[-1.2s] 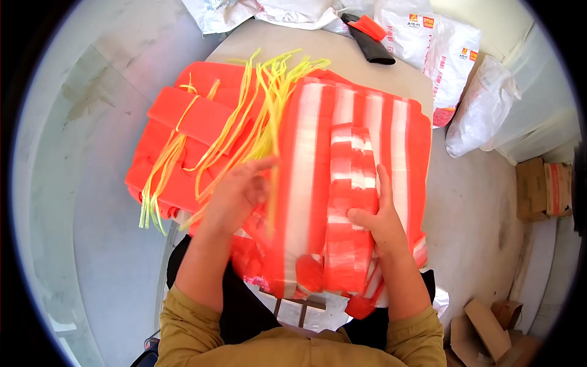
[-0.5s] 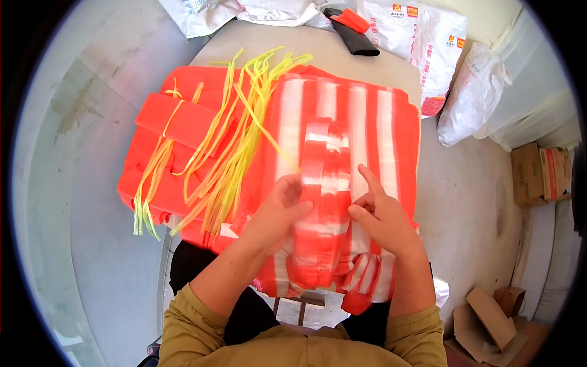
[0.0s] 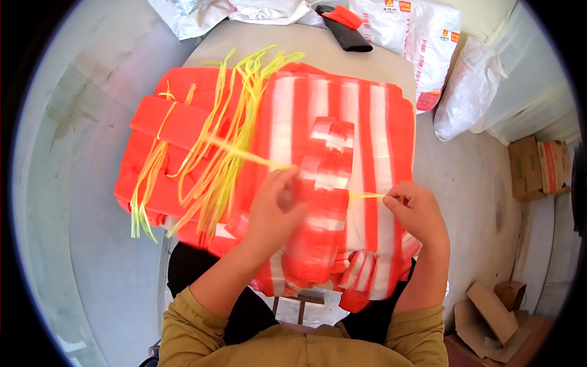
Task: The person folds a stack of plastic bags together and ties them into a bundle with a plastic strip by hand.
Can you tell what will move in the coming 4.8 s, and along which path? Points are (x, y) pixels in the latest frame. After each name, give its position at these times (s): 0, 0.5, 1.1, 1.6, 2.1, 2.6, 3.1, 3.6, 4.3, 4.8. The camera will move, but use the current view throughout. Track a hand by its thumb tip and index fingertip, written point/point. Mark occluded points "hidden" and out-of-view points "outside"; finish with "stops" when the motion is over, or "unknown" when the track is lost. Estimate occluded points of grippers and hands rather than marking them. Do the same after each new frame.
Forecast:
folded stack of red-and-white striped bags: (322, 198) (328, 203) (344, 206) stops
yellow plastic tie strip: (284, 167) (296, 164) (300, 183) (323, 191) (324, 202) (334, 204) (343, 203) (325, 202) (335, 208) (335, 198)
left hand: (302, 205)/(298, 172) (306, 199)/(303, 172) (288, 180)/(294, 182) (294, 202)/(292, 198) (319, 231)/(325, 220) (325, 232)/(334, 224) (329, 228)/(345, 219) (322, 215)/(329, 205) (324, 205)/(326, 200) (301, 195)/(294, 205)
right hand: (389, 200)/(391, 201) (383, 199)/(382, 203) (398, 196)/(397, 205) (420, 202)/(421, 203) (364, 203)/(357, 210) (393, 195)/(396, 206) (369, 220)/(353, 205) (337, 225)/(327, 212) (347, 204)/(349, 204) (370, 191)/(372, 198)

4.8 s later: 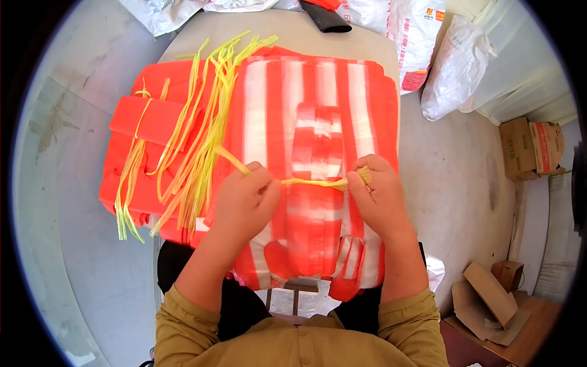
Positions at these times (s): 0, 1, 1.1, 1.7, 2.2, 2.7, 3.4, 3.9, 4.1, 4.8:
folded stack of red-and-white striped bags: (316, 188) (316, 188) (316, 188) (316, 188) (316, 188) (316, 188) (316, 188) (316, 188) (303, 210) (290, 205)
yellow plastic tie strip: (312, 183) (308, 197) (308, 196) (315, 196) (312, 183) (307, 182) (306, 193) (310, 200) (309, 201) (300, 191)
left hand: (276, 182)/(268, 194) (317, 216)/(304, 183) (311, 210)/(304, 168) (302, 201)/(302, 188) (303, 203)/(299, 198) (304, 205)/(298, 202) (297, 197)/(296, 194) (280, 183)/(270, 176) (290, 216)/(283, 201) (285, 200)/(292, 188)
right hand: (350, 173)/(353, 181) (310, 203)/(315, 198) (309, 203)/(314, 200) (309, 199)/(314, 201) (312, 200)/(301, 185) (305, 197)/(304, 185) (314, 205)/(311, 200) (335, 204)/(327, 181) (330, 210)/(329, 171) (319, 191)/(333, 158)

